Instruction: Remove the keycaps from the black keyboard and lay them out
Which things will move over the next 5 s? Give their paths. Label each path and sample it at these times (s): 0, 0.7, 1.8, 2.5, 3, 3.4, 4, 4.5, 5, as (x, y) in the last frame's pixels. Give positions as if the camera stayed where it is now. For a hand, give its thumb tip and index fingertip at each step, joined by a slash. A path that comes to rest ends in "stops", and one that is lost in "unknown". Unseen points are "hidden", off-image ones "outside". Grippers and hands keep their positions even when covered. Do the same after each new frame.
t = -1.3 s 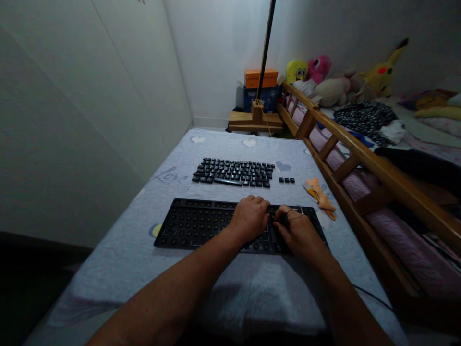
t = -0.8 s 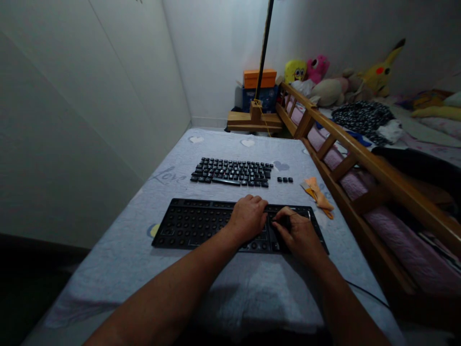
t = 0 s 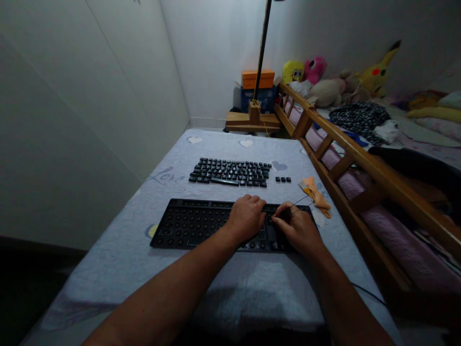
wire keycap puller with black handle: (287, 212) (287, 212) (287, 212) (286, 202) (285, 204) (285, 207) (289, 221) (297, 205) (297, 206)
left hand: (264, 213)/(265, 208) (264, 214)/(265, 208) (264, 213)/(265, 209) (264, 214)/(265, 209) (264, 214)/(266, 209) (264, 214)/(265, 209) (264, 213)/(265, 208) (272, 220)/(277, 207) (273, 217)/(276, 212)
right hand: (275, 217)/(276, 216) (275, 218)/(275, 217) (276, 217)/(276, 216) (272, 215)/(275, 210) (275, 217)/(274, 214) (274, 217)/(274, 215) (277, 222)/(276, 221) (281, 210)/(285, 209) (280, 208)/(284, 210)

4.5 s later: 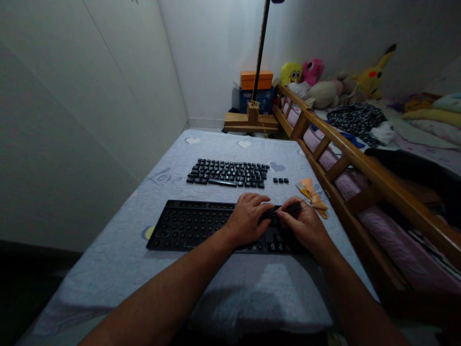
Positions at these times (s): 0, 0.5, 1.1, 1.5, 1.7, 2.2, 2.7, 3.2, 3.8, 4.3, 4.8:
wire keycap puller with black handle: (295, 207) (294, 208) (301, 214) (297, 210) (294, 205) (287, 206) (291, 185) (281, 180) (281, 180) (281, 180) (307, 190)
black keycap: hidden hidden hidden hidden (274, 208) (273, 209) (281, 188) (276, 186) stops
left hand: (269, 222)/(275, 208) (271, 218)/(273, 214) (269, 218)/(270, 211) (269, 216)/(271, 210) (270, 215)/(272, 208) (271, 214)/(273, 207) (265, 210)/(270, 200) (264, 212)/(270, 209) stops
right hand: (278, 212)/(283, 210) (278, 210)/(282, 211) (290, 215)/(288, 222) (289, 216)/(282, 218) (289, 212)/(279, 208) (274, 211)/(272, 208) (283, 191)/(282, 188) (279, 187)/(277, 185) (279, 187)/(277, 184) (280, 187)/(278, 186) (308, 178)/(298, 184)

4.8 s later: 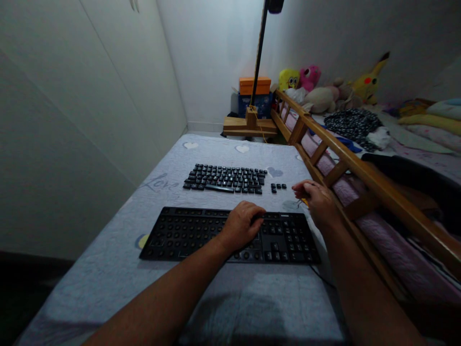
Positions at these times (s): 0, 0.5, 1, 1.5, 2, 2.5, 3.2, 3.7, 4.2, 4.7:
wire keycap puller with black handle: (304, 197) (303, 220) (292, 229) (295, 232) (297, 233) (296, 229) (298, 228) (295, 229) (294, 229) (290, 231)
right hand: (304, 185)/(295, 191) (289, 216)/(287, 222) (278, 225)/(276, 230) (278, 228)/(277, 235) (281, 225)/(279, 234) (285, 222)/(281, 230) (286, 222)/(283, 230) (282, 223)/(279, 234) (282, 223)/(279, 234) (278, 231)/(275, 229)

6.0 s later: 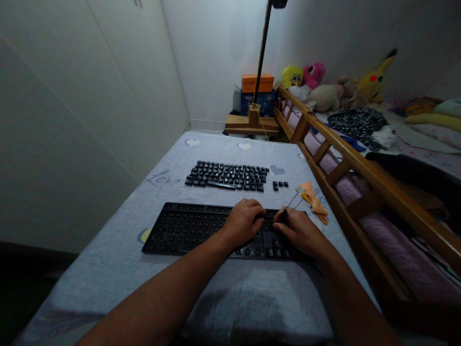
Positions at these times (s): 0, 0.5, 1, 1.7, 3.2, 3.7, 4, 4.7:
wire keycap puller with black handle: (285, 213) (283, 211) (283, 206) (286, 209) (280, 217) (294, 194) (288, 186) (291, 190)
black keycap: hidden hidden hidden hidden (267, 212) (283, 194) (283, 188) (281, 189)
left hand: (262, 219)/(266, 216) (262, 219)/(266, 217) (261, 220)/(266, 217) (268, 223)/(269, 217) (268, 215)/(266, 210) (264, 214)/(267, 206) (262, 215)/(266, 207) (263, 218)/(267, 213)
right hand: (276, 224)/(273, 223) (275, 222)/(272, 223) (275, 220)/(273, 222) (272, 215)/(270, 216) (272, 216)/(266, 209) (286, 196)/(283, 192) (286, 191)/(283, 187) (284, 192)/(282, 187)

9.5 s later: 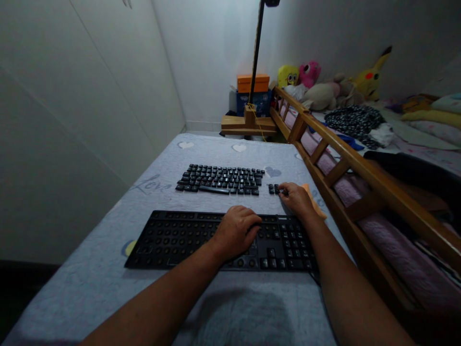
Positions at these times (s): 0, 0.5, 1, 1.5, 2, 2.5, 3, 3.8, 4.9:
wire keycap puller with black handle: (286, 191) (293, 188) (308, 202) (300, 235) (300, 239) (301, 239) (302, 237) (295, 228) (293, 228)
right hand: (281, 194)/(276, 190) (285, 187)/(284, 188) (309, 187)/(298, 198) (284, 228)/(284, 234) (283, 232)/(281, 240) (286, 231)/(282, 237) (287, 229)/(281, 233) (283, 224)/(282, 235) (280, 224)/(280, 233)

